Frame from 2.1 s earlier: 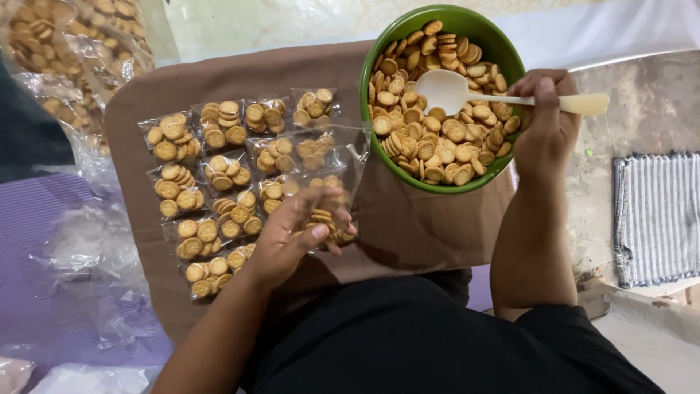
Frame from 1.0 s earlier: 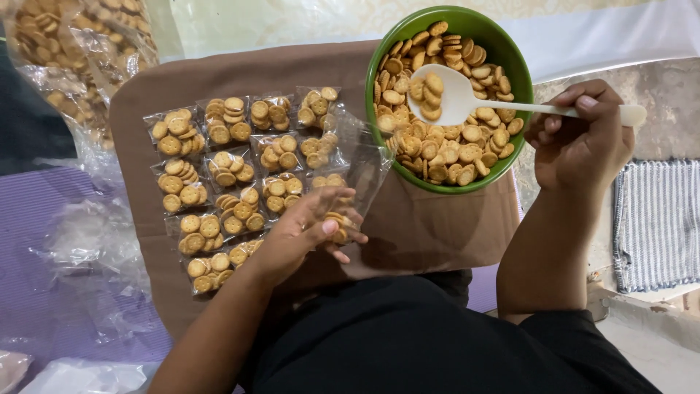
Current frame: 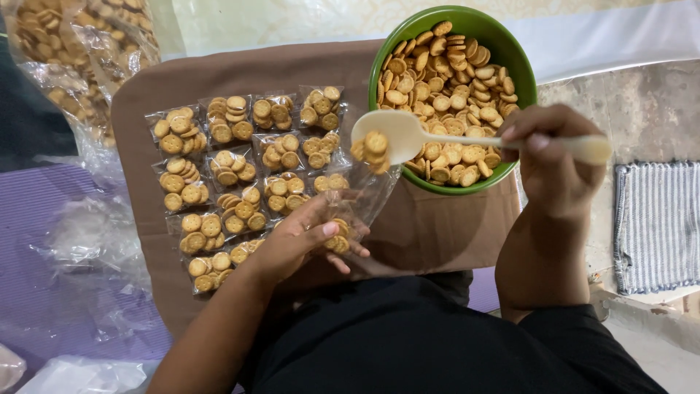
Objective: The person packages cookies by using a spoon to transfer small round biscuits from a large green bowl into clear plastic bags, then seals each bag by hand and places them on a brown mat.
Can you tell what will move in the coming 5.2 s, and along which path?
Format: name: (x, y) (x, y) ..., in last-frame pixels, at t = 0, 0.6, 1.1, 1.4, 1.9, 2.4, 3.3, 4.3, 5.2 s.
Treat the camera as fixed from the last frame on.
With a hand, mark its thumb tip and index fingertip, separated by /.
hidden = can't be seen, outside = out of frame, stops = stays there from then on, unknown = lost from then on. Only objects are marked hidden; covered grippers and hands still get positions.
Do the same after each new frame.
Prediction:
white plastic spoon: (457, 139) (527, 108) (516, 110) (485, 114) (494, 112) (508, 102) (470, 115) (462, 131) (468, 127)
small clear plastic bag of biscuits: (352, 197) (299, 186) (307, 172) (318, 172) (321, 175) (323, 176) (345, 198) (345, 204) (351, 200)
spoonful of round biscuits: hidden hidden hidden hidden (417, 97) (431, 94) (382, 124) (376, 142) (370, 157)
left hand: (340, 225)/(359, 196) (306, 235)/(318, 184) (312, 206)/(330, 185) (319, 211)/(334, 184) (320, 211)/(337, 186) (325, 213)/(339, 185) (340, 229)/(359, 194) (329, 218)/(359, 192) (337, 230)/(343, 175)
right hand: (536, 135)/(515, 142) (597, 134)/(577, 128) (556, 127)/(543, 125) (524, 126)/(509, 124) (544, 117)/(527, 118) (566, 108)/(547, 112) (546, 115)/(521, 119) (530, 129)/(507, 130) (537, 114)/(512, 118)

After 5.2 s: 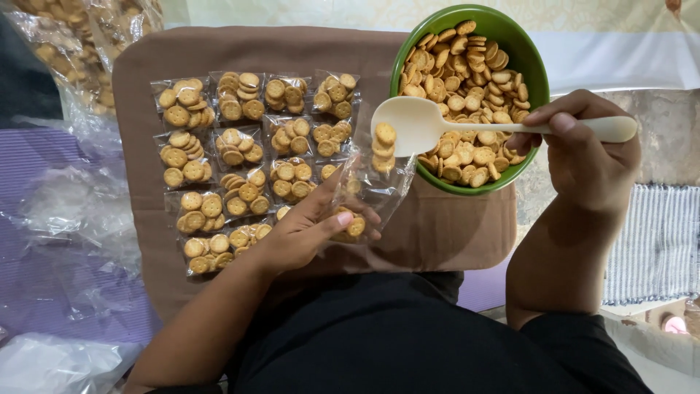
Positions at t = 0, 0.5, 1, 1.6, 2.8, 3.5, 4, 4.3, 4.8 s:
white plastic spoon: (479, 127) (478, 129) (495, 141) (504, 122) (482, 117) stops
small clear plastic bag of biscuits: (364, 188) (362, 188) (358, 186) (341, 174) (332, 175) (307, 152) (309, 162) (316, 182) (313, 186)
spoonful of round biscuits: (384, 147) (383, 147) (375, 159) (353, 162) hidden hidden hidden hidden hidden
left hand: (348, 217)/(358, 162) (344, 218)/(350, 160) (344, 219)/(352, 160) (330, 227)/(328, 162) (341, 214)/(344, 167) (283, 159)/(304, 139) (289, 163)/(300, 158) (288, 156)/(296, 145) (298, 168)/(309, 167)
right hand: (558, 117)/(531, 119) (561, 129)/(537, 127) (606, 171)/(574, 164) (559, 147)/(564, 122) (389, 157)/(349, 137) (326, 139)/(311, 138) (324, 147)/(310, 135) (334, 138)/(321, 131) (342, 135)/(325, 114)

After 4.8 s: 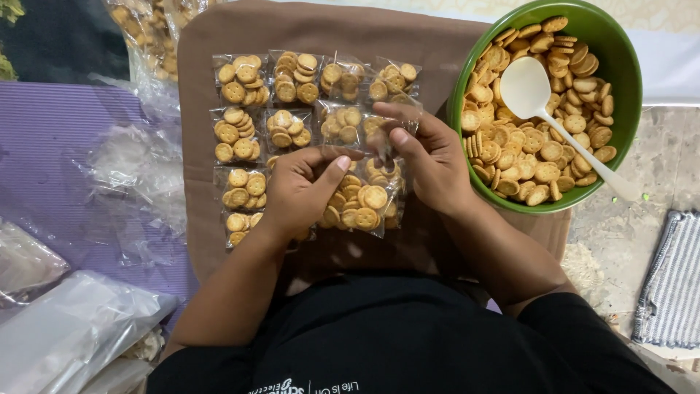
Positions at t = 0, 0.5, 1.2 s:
small clear plastic bag of biscuits: (359, 181) (356, 184) (345, 138)
left hand: (347, 160)/(357, 160) (349, 151)/(356, 153) (297, 136)/(309, 116)
right hand: (397, 131)/(382, 106) (383, 163)/(362, 162) (365, 156)/(354, 158)

